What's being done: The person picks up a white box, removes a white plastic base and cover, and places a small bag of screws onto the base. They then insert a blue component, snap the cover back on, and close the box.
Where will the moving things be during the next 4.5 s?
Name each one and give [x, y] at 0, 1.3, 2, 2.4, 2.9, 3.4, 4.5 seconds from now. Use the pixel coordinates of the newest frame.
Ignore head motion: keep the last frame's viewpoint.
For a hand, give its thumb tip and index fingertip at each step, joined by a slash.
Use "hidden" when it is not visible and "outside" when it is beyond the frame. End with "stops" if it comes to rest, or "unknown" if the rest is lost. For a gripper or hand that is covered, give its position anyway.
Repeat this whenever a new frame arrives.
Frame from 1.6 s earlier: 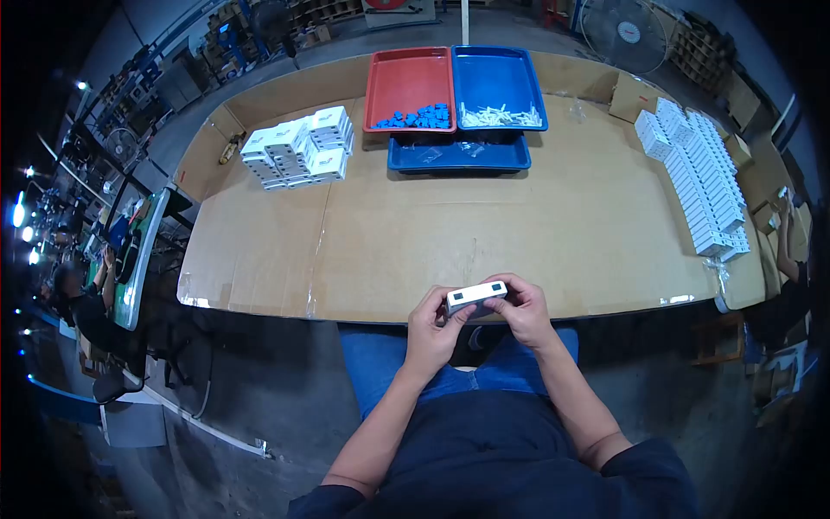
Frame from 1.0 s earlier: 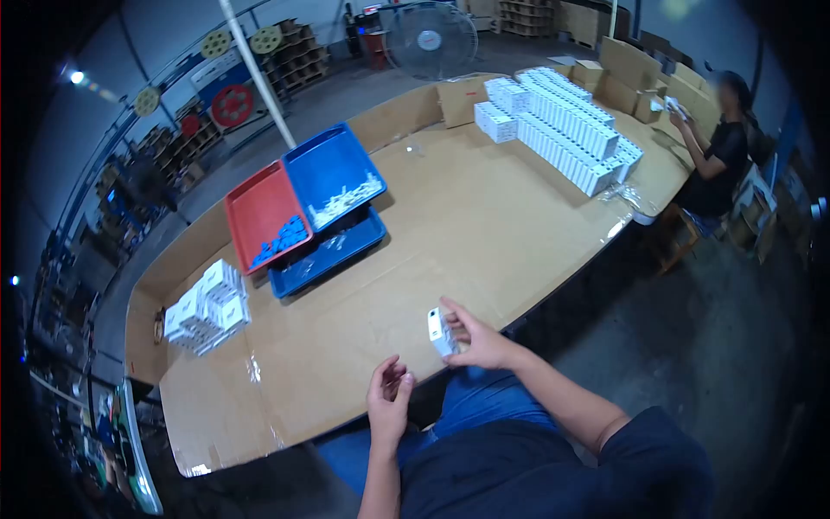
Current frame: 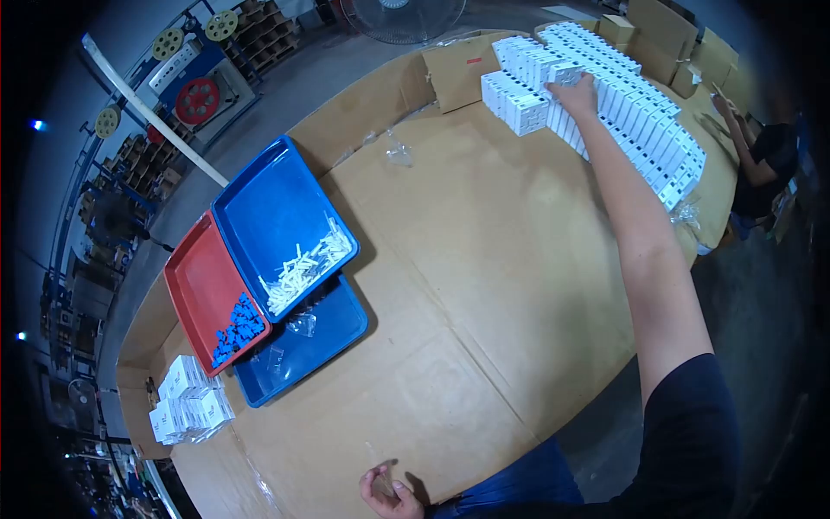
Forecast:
small white box: [179, 374] [179, 374] [179, 374] [179, 374] [178, 376] [179, 377] [131, 388]
left hand: [399, 479]/[371, 471] [394, 483]/[393, 481] [289, 514]/[278, 509] outside/[269, 517] stops
right hand: [544, 85]/[583, 74] [481, 224]/[473, 206] [348, 515]/[338, 505] [227, 447]/[212, 430] [178, 408]/[181, 400] [174, 404]/[179, 397] [142, 418]/[103, 422]

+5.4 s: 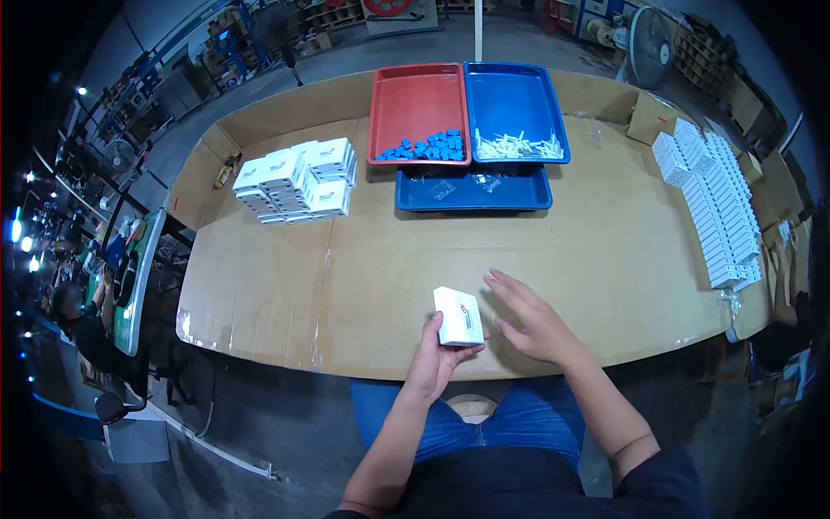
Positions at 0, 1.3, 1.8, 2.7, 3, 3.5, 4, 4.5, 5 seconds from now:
small white box: [459, 318] [468, 337] [468, 341] [468, 338] [464, 336] [443, 328] [444, 335] [444, 335] [454, 336]
left hand: [439, 312]/[466, 308] [455, 325]/[477, 320] [454, 329]/[475, 325] [454, 326]/[474, 322] [446, 324]/[460, 313] [443, 327]/[430, 301] [444, 339]/[431, 305] [446, 341]/[431, 306] [470, 359]/[427, 304]
right hand: [501, 326]/[489, 281] [466, 372]/[464, 314] [467, 375]/[465, 320] [474, 368]/[468, 318] [475, 352]/[468, 306] [456, 353]/[452, 322] [457, 358]/[453, 326] [459, 357]/[452, 326] [462, 345]/[454, 319]

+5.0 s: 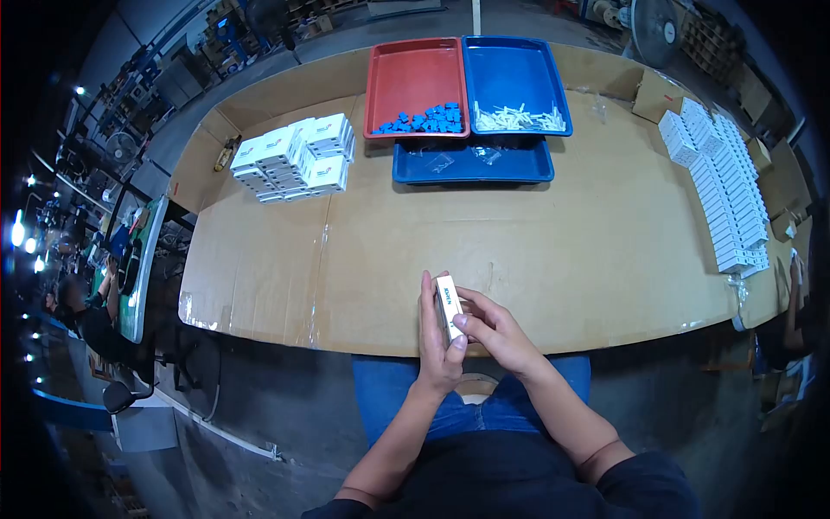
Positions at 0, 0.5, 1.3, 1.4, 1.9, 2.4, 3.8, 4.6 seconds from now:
small white box: [449, 309] [429, 323] [427, 338] [427, 338] [438, 318] [448, 321] [436, 310] [442, 312]
left hand: [463, 333]/[421, 276] [431, 353]/[414, 291] [416, 356]/[417, 303] [416, 358]/[418, 304] [441, 350]/[412, 285] [419, 311]/[445, 290] [428, 305]/[438, 295] [435, 303]/[453, 305]
right hand: [456, 318]/[449, 291] [432, 341]/[434, 302] [435, 347]/[432, 310] [436, 348]/[432, 311] [447, 331]/[442, 300] [452, 361]/[452, 296] [456, 338]/[448, 304] [459, 334]/[454, 306]

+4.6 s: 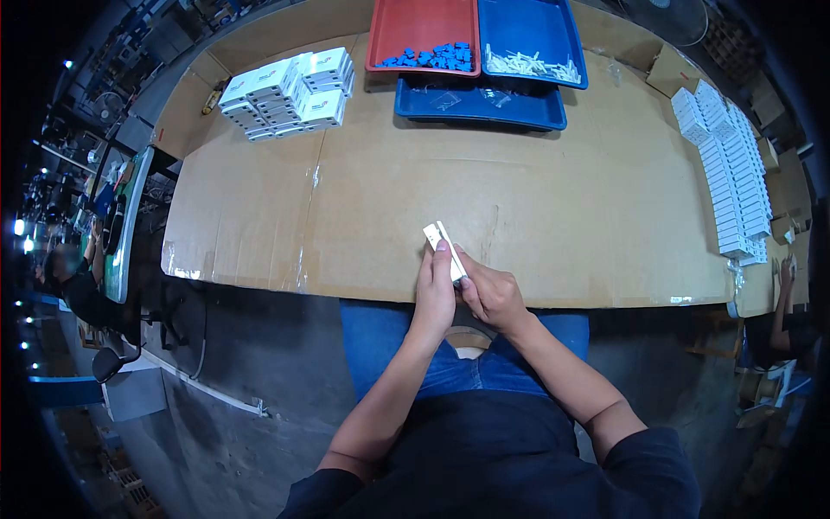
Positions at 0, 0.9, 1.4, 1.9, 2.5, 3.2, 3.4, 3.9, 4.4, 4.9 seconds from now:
small white box: [445, 253] [456, 250] [445, 248] [448, 246] [447, 254] [463, 261] [462, 267] [458, 282] [459, 255] [483, 283]
left hand: [438, 242]/[457, 247] [462, 271]/[430, 212] [424, 249]/[434, 212] [430, 256]/[441, 214] [417, 248]/[442, 215] [488, 276]/[457, 222] [475, 294]/[453, 229] [450, 306]/[451, 241] [470, 278]/[440, 219] [443, 249]/[486, 253]
right hand: [462, 278]/[460, 247] [467, 264]/[462, 237] [449, 284]/[456, 242] [457, 285]/[460, 244] [458, 282]/[460, 245] [464, 267]/[466, 235] [464, 277]/[466, 238] [467, 288]/[465, 248] [477, 276]/[473, 239] [475, 320]/[477, 258]

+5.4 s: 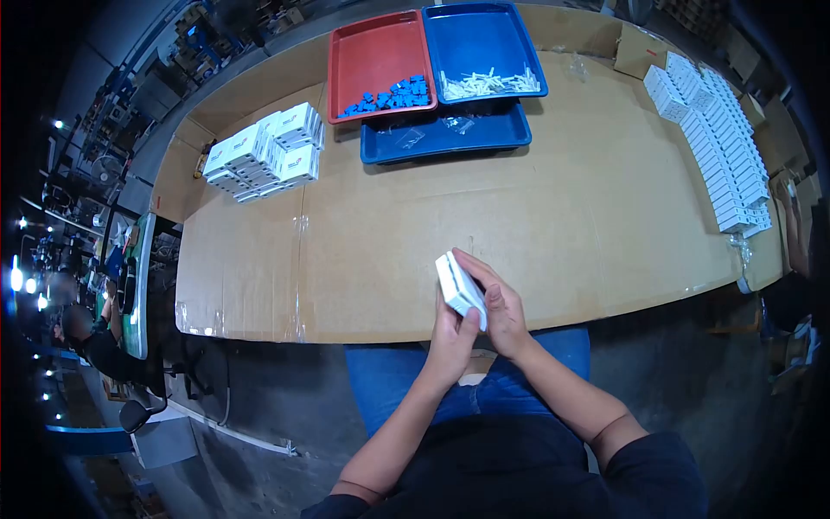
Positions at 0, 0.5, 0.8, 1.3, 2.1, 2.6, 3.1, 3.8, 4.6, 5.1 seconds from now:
small white box: [460, 289] [430, 289] [432, 289] [435, 287] [449, 286] [432, 284] [437, 293] [459, 307] [434, 327] [445, 304]
left hand: [447, 303]/[462, 294] [419, 285]/[435, 275] [425, 283]/[439, 276] [426, 281]/[450, 285] [467, 316]/[428, 251] [419, 289]/[412, 253] [422, 312]/[417, 251] [473, 349]/[430, 264] [446, 369]/[422, 283] [439, 331]/[427, 264]
right hand: [484, 298]/[461, 259] [455, 315]/[444, 284] [451, 314]/[446, 285] [461, 308]/[451, 282] [461, 289]/[451, 279] [443, 324]/[439, 285] [457, 326]/[450, 287] [473, 314]/[461, 291] [438, 338]/[438, 290] [454, 308]/[447, 273]

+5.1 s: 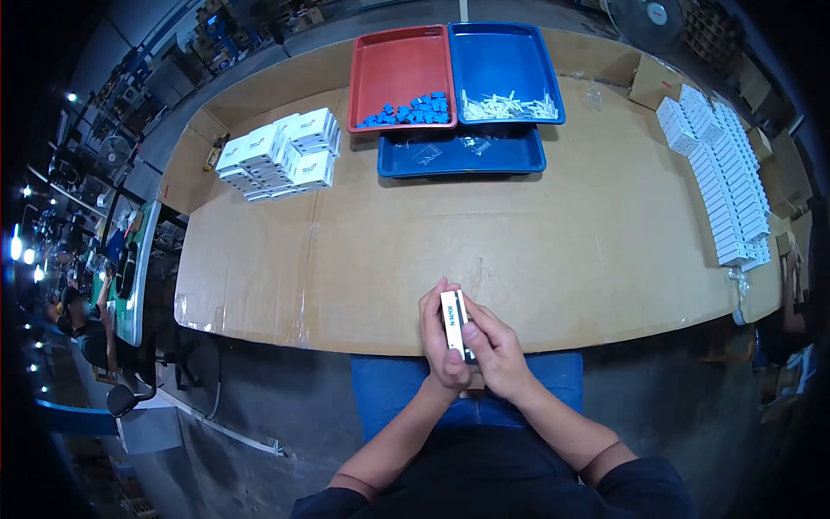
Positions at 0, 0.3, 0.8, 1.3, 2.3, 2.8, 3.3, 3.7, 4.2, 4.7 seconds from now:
small white box: [455, 324] [457, 302] [468, 322] [469, 304] [438, 302] [442, 295] [439, 298] [447, 305] [438, 306] [441, 320]
left hand: [450, 351]/[440, 284] [430, 297]/[447, 264] [434, 291]/[476, 288] [454, 303]/[451, 272] [432, 292]/[445, 284] [437, 287]/[452, 285] [432, 289]/[451, 300] [461, 334]/[427, 267] [424, 312]/[426, 273] [424, 346]/[427, 280]
right hand: [463, 329]/[459, 294] [470, 339]/[490, 272] [453, 360]/[460, 293] [494, 289]/[470, 276] [451, 332]/[456, 294] [456, 325]/[457, 295] [457, 324]/[455, 297] [470, 303]/[455, 297] [447, 342]/[451, 298] [450, 356]/[453, 315]

